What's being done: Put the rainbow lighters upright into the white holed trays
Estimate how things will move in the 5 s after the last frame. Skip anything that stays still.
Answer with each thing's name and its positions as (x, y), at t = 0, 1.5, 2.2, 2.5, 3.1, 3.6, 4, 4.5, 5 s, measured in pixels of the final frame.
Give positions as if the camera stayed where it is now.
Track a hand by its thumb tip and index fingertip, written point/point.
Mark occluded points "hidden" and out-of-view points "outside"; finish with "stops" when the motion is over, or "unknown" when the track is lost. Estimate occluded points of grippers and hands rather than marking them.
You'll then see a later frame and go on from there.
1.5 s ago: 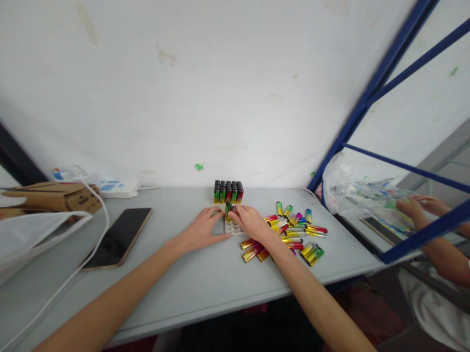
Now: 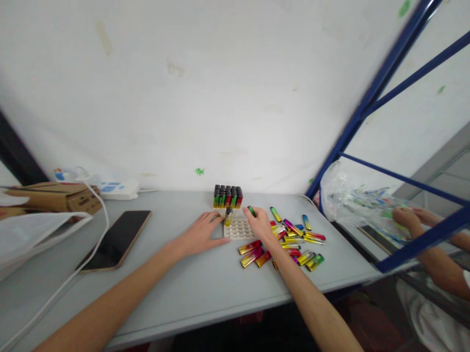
white holed tray: (239, 228) (236, 229) (241, 229) (242, 228) (238, 227) (236, 232) (230, 233) (241, 229) (242, 229)
green-gold lighter: (252, 211) (229, 219) (229, 219) (229, 219) (229, 219) (229, 219) hidden hidden hidden
green-gold lighter: (275, 214) (275, 214) (271, 201) (265, 204) (251, 212) (234, 223) (229, 224) stops
right hand: (243, 207)/(251, 219) (238, 214)/(242, 222) (263, 201)/(265, 200) unknown

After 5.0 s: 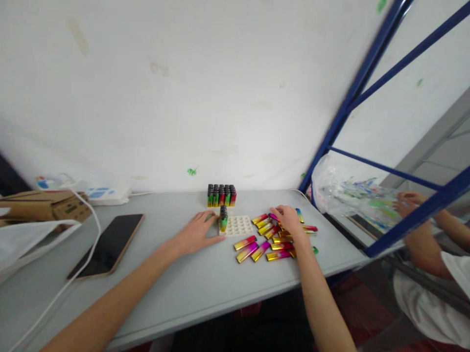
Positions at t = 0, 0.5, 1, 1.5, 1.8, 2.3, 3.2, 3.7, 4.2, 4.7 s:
white holed tray: (237, 226) (237, 224) (234, 227) (232, 227) (229, 230) (225, 232) (237, 224) stops
purple-gold lighter: (275, 218) (273, 199) (242, 206) (236, 211) (228, 222) (223, 225) stops
yellow-gold lighter: hidden hidden hidden hidden hidden hidden (268, 212) (269, 208) (251, 208) (244, 205)
right hand: (271, 211)/(272, 215) (267, 201)/(267, 203) (235, 199)/(242, 213) (232, 210)/(237, 219) (225, 220)/(231, 228) (219, 231)/(228, 232) (262, 213)/(266, 212) (260, 211)/(262, 198) (245, 199)/(246, 198) (238, 200)/(242, 212)

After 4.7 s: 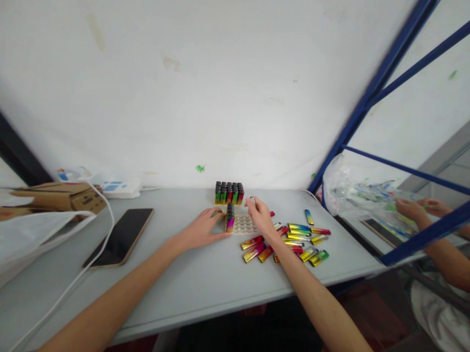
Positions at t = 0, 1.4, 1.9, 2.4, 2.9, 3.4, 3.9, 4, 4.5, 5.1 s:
yellow-gold lighter: (252, 203) (235, 211) (234, 211) (234, 211) (234, 211) (234, 211) (234, 211) (234, 211) (234, 211) hidden
yellow-gold lighter: hidden hidden (283, 222) (271, 208) (251, 209) (251, 208) (255, 206) (252, 205) (238, 215) (234, 214)
right hand: (246, 198)/(249, 211) (233, 215)/(235, 213) (276, 221)/(272, 220) (272, 207)/(272, 209) (246, 197)/(246, 208) (246, 203)/(251, 215) (247, 203)/(253, 215) (247, 202)/(250, 213) (236, 209)/(243, 220) (251, 207)/(251, 211)

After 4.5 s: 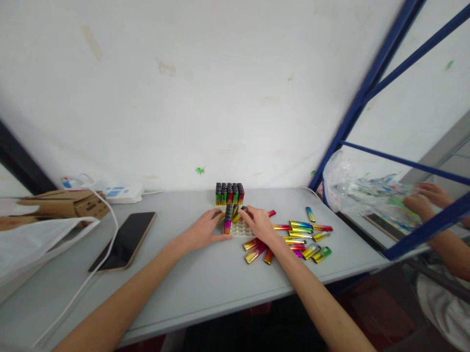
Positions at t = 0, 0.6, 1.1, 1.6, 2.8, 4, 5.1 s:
red-gold lighter: (270, 214) (269, 207) (268, 203) (258, 207) (253, 209) (235, 217) (235, 217)
red-gold lighter: (281, 227) (281, 227) (281, 227) (281, 227) (281, 227) (279, 227) (256, 207)
right hand: (237, 209)/(244, 220) (251, 206)/(252, 211) (265, 205)/(263, 201) (249, 201)/(255, 214) (246, 206)/(251, 216) (278, 228)/(278, 226) (245, 201)/(253, 214)

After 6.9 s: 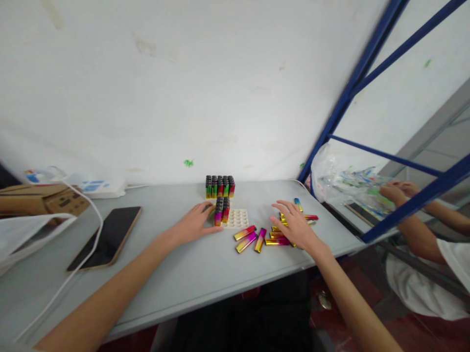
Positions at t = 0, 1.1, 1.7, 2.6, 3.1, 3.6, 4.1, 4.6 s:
purple-gold lighter: (260, 240) hidden (253, 231) (241, 199) (230, 210) (222, 213) (222, 214) (217, 219)
right hand: (273, 218)/(270, 208) (236, 251)/(234, 235) (247, 222)/(247, 224) (231, 195)/(240, 206) (222, 209)/(233, 216) (218, 218)/(229, 221) (217, 220)/(229, 219) (234, 240)/(229, 236)

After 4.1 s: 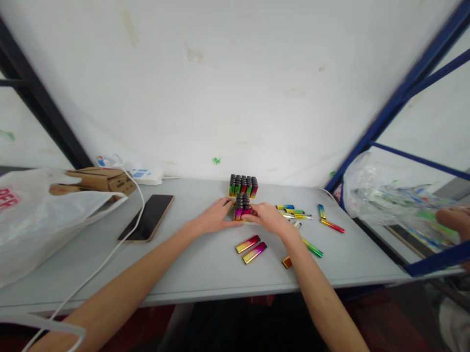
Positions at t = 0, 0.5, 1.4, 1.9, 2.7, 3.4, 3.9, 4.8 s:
red-gold lighter: (248, 243) (248, 243) (263, 191) (266, 202) (250, 204) stops
purple-gold lighter: (255, 252) (255, 252) (255, 252) (255, 252) (255, 252) (255, 252) (264, 208) (266, 197)
right hand: (238, 217)/(249, 219) (253, 240)/(248, 235) (260, 186)/(261, 194) (263, 192)/(266, 209) (249, 198)/(251, 200) (259, 241)/(253, 236) (268, 207)/(264, 207) (257, 190)/(260, 204)

